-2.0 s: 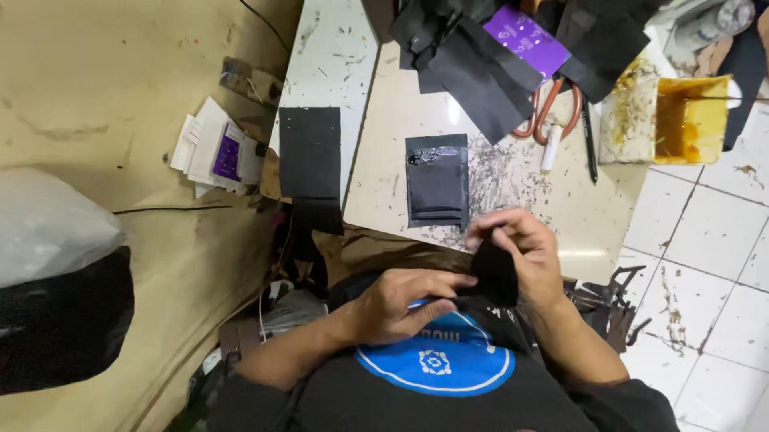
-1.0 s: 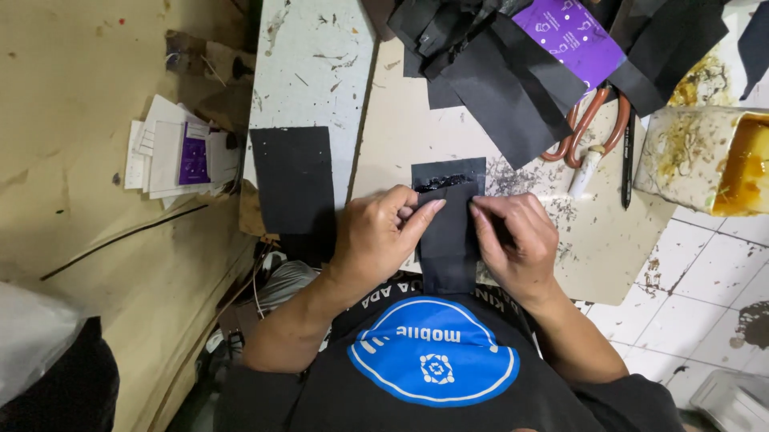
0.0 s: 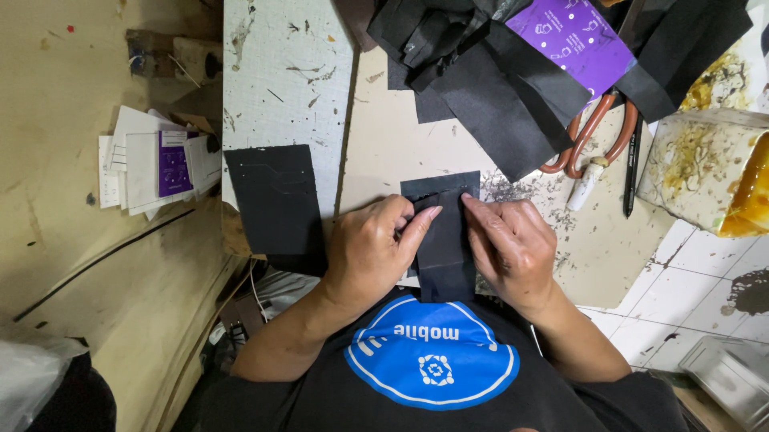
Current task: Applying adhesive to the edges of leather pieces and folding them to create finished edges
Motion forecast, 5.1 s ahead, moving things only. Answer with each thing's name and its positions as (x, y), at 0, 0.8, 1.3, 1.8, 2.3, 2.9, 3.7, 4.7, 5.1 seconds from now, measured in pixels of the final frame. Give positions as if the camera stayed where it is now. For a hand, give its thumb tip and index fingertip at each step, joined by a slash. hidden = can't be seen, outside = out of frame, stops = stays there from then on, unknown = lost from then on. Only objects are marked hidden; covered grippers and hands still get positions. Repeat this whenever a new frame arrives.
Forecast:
black fabric lining strip: (446, 250) (445, 248) (446, 248) (443, 251) (447, 246) (442, 247) (446, 265) (404, 275) (413, 316)
black leather card-slot panel: (440, 196) (441, 195) (440, 195) (439, 197) (440, 202) (433, 210) (418, 205) (375, 248) (382, 293)
left hand: (435, 210)/(409, 219) (432, 209)/(409, 219) (431, 212)/(408, 222) (430, 210)/(406, 221) (429, 214)/(405, 220) (418, 217)/(392, 218) (441, 263)/(425, 225) (349, 273)/(322, 255) (332, 290)/(311, 275)
right hand: (472, 215)/(463, 203) (474, 215)/(461, 203) (475, 215)/(461, 204) (463, 226)/(450, 203) (526, 203)/(526, 187) (513, 213)/(512, 202) (449, 225)/(430, 204) (327, 192)/(310, 119) (276, 229)/(256, 164)

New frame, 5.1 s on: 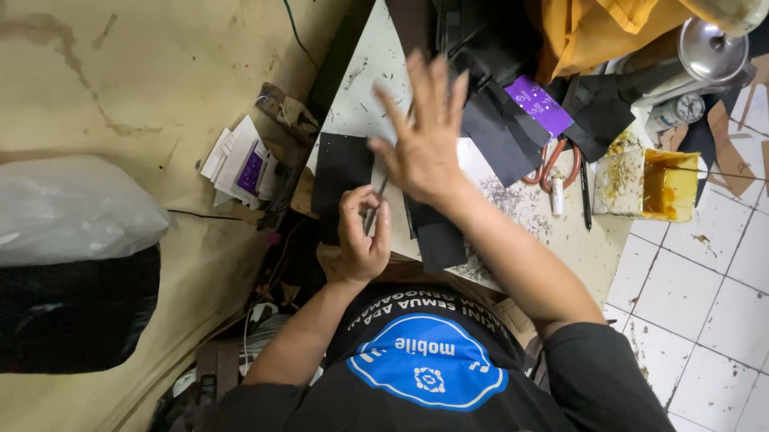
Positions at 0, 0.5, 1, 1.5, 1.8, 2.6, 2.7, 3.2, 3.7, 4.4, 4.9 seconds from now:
black fabric lining strip: (439, 236) (410, 184) (445, 226) (423, 252) (438, 227) (420, 214) (419, 196) (455, 79) stops
black leather card-slot panel: (418, 214) (407, 204) (438, 218) (436, 234) (449, 214) (434, 192) (433, 167) (460, 38) stops
left hand: (382, 207)/(372, 188) (384, 216)/(375, 195) (437, 224)/(433, 197) (393, 217)/(391, 192) (445, 244)/(419, 200) (441, 224)/(422, 209) (455, 200)/(428, 184) (473, 94)/(467, 80) (447, 186)/(440, 196) (450, 194)/(437, 202) (453, 196)/(443, 205)
right hand: (364, 141)/(375, 85) (410, 114)/(412, 54) (430, 177)/(410, 119) (384, 184)/(387, 135) (439, 163)/(437, 103) (526, 161)/(485, 138) (529, 164)/(498, 129) (472, 171)/(462, 174) (458, 176)/(462, 190) (452, 172)/(459, 184) (459, 176)/(462, 189)

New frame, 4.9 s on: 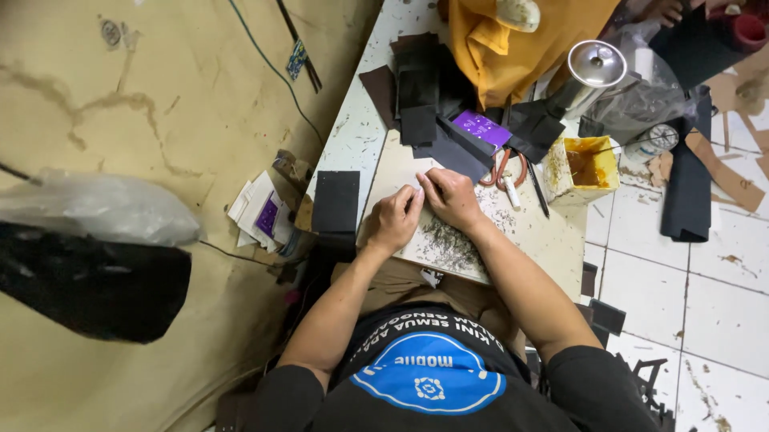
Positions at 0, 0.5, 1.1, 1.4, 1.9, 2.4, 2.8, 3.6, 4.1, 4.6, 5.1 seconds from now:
black leather card-slot panel with lining: (335, 204) (335, 204) (335, 204) (339, 193) (414, 213) (429, 229) (428, 225) (439, 224) (443, 234) (446, 233) (430, 210)
left hand: (420, 195)/(415, 205) (426, 195)/(420, 204) (361, 181)/(347, 168) (345, 194)/(308, 180) (412, 203)/(409, 197) (424, 221)/(426, 206) (420, 217)/(427, 205) (437, 213)/(447, 201) (442, 223)/(452, 205) (441, 218)/(447, 206) (440, 231)/(446, 224)
right hand: (421, 177)/(427, 188) (468, 144)/(476, 134) (476, 144)/(477, 141) (479, 140)/(481, 128) (431, 218)/(442, 176) (437, 218)/(439, 215) (445, 213)/(445, 210) (454, 217)/(455, 206) (454, 223)/(454, 208) (458, 228)/(459, 207) (467, 210)/(467, 199)

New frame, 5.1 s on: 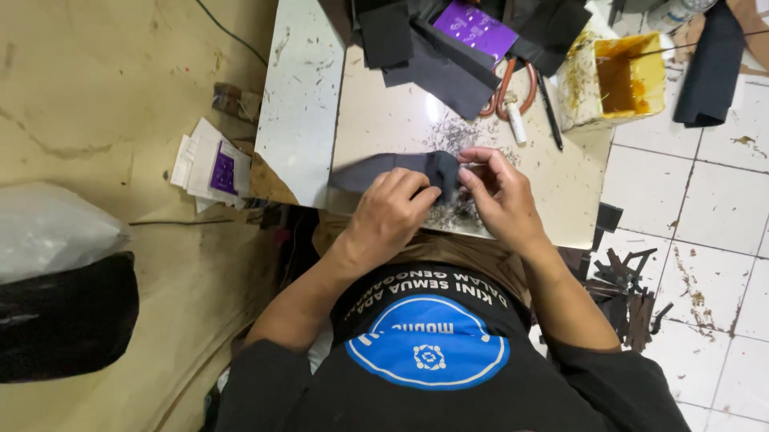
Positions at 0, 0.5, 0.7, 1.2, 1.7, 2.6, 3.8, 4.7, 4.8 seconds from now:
black leather card-slot panel with lining: (415, 172) (420, 180) (418, 186) (420, 194) (419, 188) (439, 206) (434, 200) (429, 180) (422, 175)
left hand: (429, 200)/(436, 193) (422, 192)/(420, 144) (426, 185)/(423, 165) (421, 189)/(420, 183) (416, 189)/(425, 178) (421, 201)/(430, 189) (422, 200)/(425, 185) (408, 170)/(406, 133) (377, 167)/(374, 133)
right hand: (463, 172)/(461, 155) (456, 178)/(470, 137) (446, 183)/(472, 131) (447, 185)/(460, 139) (445, 182)/(460, 141) (453, 221)/(460, 207) (460, 207)/(469, 168) (458, 190)/(481, 140) (460, 188)/(484, 137)

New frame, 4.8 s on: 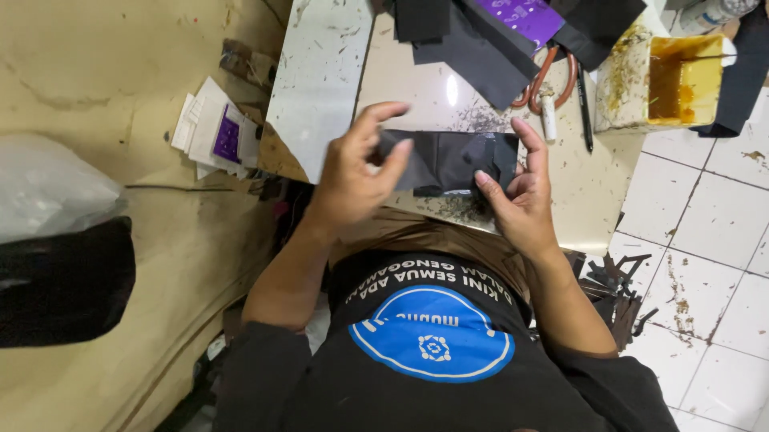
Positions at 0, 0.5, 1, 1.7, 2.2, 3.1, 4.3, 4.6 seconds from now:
black leather card-slot panel with lining: (451, 163) (422, 157) (426, 160) (436, 177) (431, 160) stops
white glue applicator stick: (549, 119) (549, 119) (549, 119) (549, 119) (549, 119) (574, 145) (673, 79) (739, 71)
left hand: (406, 151)/(409, 113) (394, 152)/(389, 125) (434, 167)/(425, 134) (447, 176)/(456, 160) (447, 162)/(440, 124) (448, 157)/(436, 130) (435, 147)/(434, 130) (436, 146)/(437, 130)
right hand: (484, 180)/(518, 129) (476, 169)/(476, 141) (462, 175)/(454, 152) (459, 194)/(505, 128) (619, 139)/(640, 118) (581, 163)/(595, 141) (684, 76)/(687, 55) (737, 77)/(737, 58)

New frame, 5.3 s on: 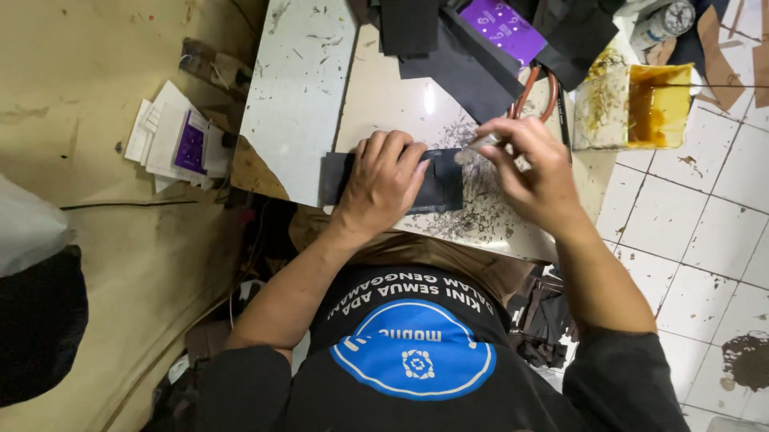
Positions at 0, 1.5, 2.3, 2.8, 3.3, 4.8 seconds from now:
white glue applicator stick: (483, 144) (458, 166) (461, 159) (463, 185) (448, 175) (598, 177)
right hand: (478, 150)/(476, 134) (456, 165)/(453, 157) (465, 160)/(460, 151) (465, 183)/(457, 183) (449, 176)/(446, 170) (607, 180)/(603, 164)

